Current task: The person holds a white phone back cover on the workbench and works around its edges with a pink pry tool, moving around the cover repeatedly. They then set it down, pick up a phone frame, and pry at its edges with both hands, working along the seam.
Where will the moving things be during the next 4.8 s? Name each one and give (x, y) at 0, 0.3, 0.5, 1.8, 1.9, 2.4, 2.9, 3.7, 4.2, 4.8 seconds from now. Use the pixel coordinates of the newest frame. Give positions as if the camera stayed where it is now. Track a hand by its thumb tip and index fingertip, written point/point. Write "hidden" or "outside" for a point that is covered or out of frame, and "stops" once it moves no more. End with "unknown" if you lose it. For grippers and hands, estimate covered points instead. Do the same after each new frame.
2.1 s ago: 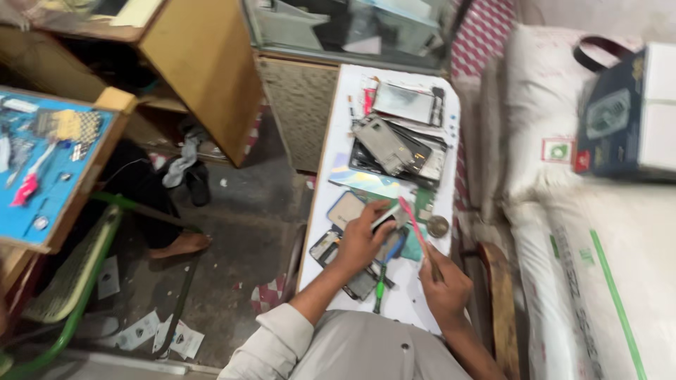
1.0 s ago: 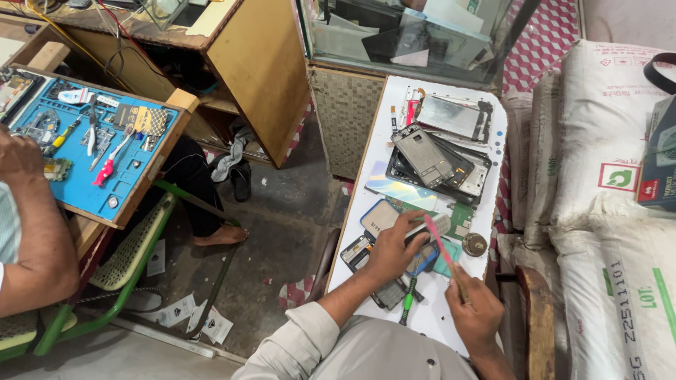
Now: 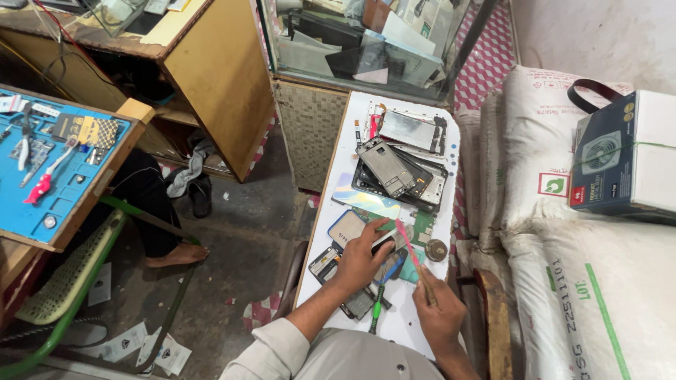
small white phone body / back cover: (389, 239) (391, 243) (393, 243) (396, 242) (400, 242) (399, 238) (399, 233) (400, 229) stops
pink toothbrush-like tool: (416, 263) (414, 266) (414, 266) (422, 274) (416, 277) (426, 276) (437, 267) (414, 273) (433, 265) (432, 260)
left hand: (391, 244)/(385, 219) (391, 249)/(385, 223) (395, 249)/(388, 223) (395, 251)/(389, 222) (395, 253)/(391, 223) (397, 245)/(394, 225) (398, 249)/(397, 234) (399, 248)/(392, 215) (400, 250)/(397, 221) (398, 244)/(401, 218)
right hand: (417, 284)/(422, 267) (415, 289)/(418, 271) (417, 288)/(422, 271) (426, 297)/(430, 280) (427, 298)/(430, 282) (431, 299)/(435, 281) (440, 293)/(446, 277) (427, 296)/(429, 278) (433, 290)/(439, 272) (432, 288)/(438, 269)

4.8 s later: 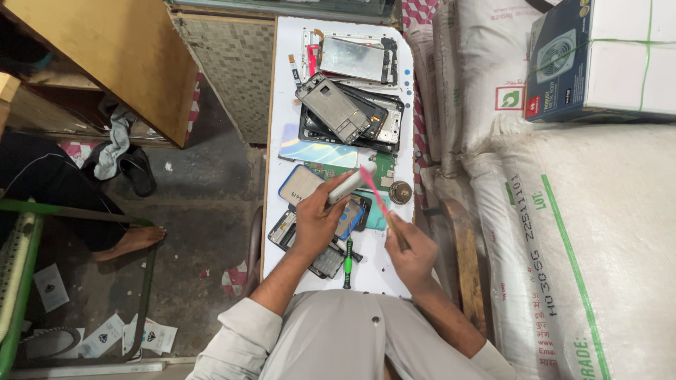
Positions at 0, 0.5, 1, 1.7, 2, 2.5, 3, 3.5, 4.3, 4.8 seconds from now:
pink toothbrush-like tool: (383, 207) (381, 209) (370, 217) (373, 209) (379, 207) (378, 209) (376, 204) (367, 207) (365, 208) (370, 203)
left hand: (347, 199)/(346, 172) (342, 194)/(347, 175) (346, 192)/(344, 171) (336, 194)/(344, 168) (338, 193)/(347, 169) (338, 193)/(348, 169) (336, 191)/(346, 165) (338, 182)/(336, 168) (340, 188)/(321, 165) (346, 191)/(330, 160)

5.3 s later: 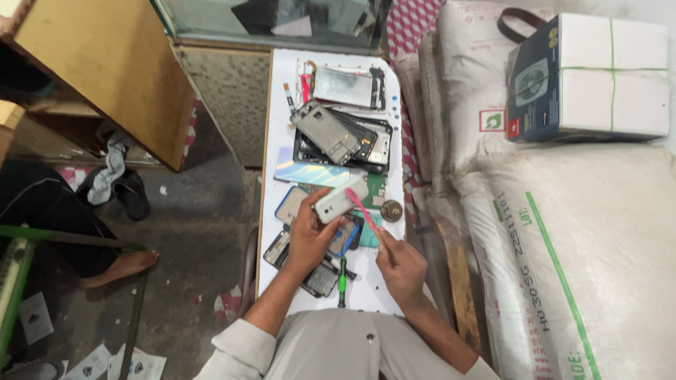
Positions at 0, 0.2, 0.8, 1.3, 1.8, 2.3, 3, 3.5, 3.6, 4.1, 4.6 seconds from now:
small white phone body / back cover: (341, 199) (340, 198) (335, 198) (333, 195) (341, 211) (329, 217) (334, 223) (344, 221) stops
pink toothbrush-like tool: (372, 225) (351, 241) (353, 231) (345, 236) (353, 233) (354, 229) (353, 232) (375, 219) (380, 218) (376, 219) (362, 227)
left hand: (341, 219)/(326, 190) (341, 218)/(326, 189) (333, 216)/(321, 189) (323, 215)/(313, 182) (331, 221)/(322, 188) (316, 210)/(315, 182) (326, 212)/(324, 185) (340, 219)/(335, 193) (343, 219)/(336, 193) (343, 222)/(334, 196) (338, 219)/(323, 192)
right hand: (377, 250)/(378, 232) (369, 255)/(368, 238) (366, 250)/(366, 232) (357, 256)/(356, 238) (362, 253)/(362, 233) (361, 250)/(362, 231) (362, 251)/(363, 231) (378, 242)/(383, 226) (381, 240)/(386, 225) (378, 243)/(381, 228) (368, 247)/(371, 231)

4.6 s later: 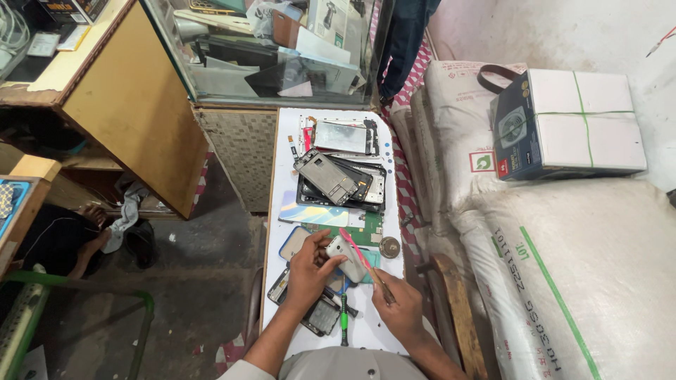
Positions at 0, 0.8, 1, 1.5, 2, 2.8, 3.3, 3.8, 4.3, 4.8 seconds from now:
pink toothbrush-like tool: (368, 265) (359, 270) (358, 271) (358, 274) (362, 276) (380, 261) (359, 277) stops
left hand: (344, 258)/(329, 231) (332, 249)/(329, 232) (331, 250)/(328, 234) (332, 254)/(327, 237) (333, 256)/(329, 239) (324, 253)/(322, 242) (320, 250)/(321, 242) stops
right hand: (374, 285)/(377, 269) (367, 289)/(368, 270) (366, 290)/(367, 272) (370, 291)/(371, 274) (375, 293)/(375, 277) (392, 283)/(386, 280) (373, 295)/(372, 278) stops

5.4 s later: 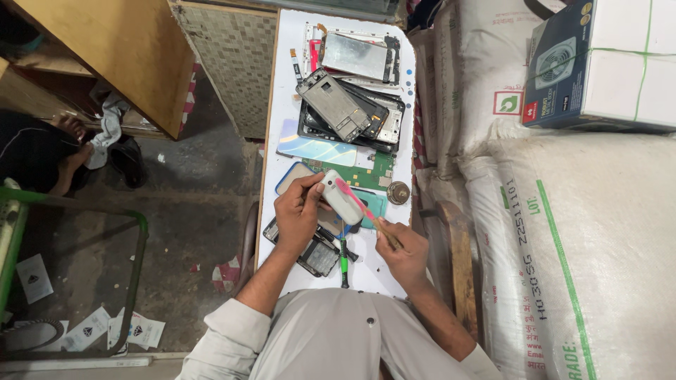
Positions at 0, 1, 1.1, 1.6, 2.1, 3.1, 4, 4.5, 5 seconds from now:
small white phone body / back cover: (341, 197) (341, 196) (340, 195) (333, 195) (342, 203) (348, 214) (352, 222) stops
pink toothbrush-like tool: (368, 213) (361, 214) (358, 215) (359, 208) (370, 211) (375, 220) (376, 228) stops
left hand: (320, 185)/(322, 176) (319, 181)/(322, 172) (319, 180)/(322, 172) (315, 174)/(317, 166) (327, 186)/(328, 176) (331, 198)/(333, 190) (334, 204)/(339, 195) stops
right hand: (377, 234)/(379, 221) (371, 233)/(373, 218) (371, 233)/(373, 219) (367, 226)/(370, 211) (376, 229)/(380, 216) (379, 239)/(383, 224) (382, 248)/(386, 231) stops

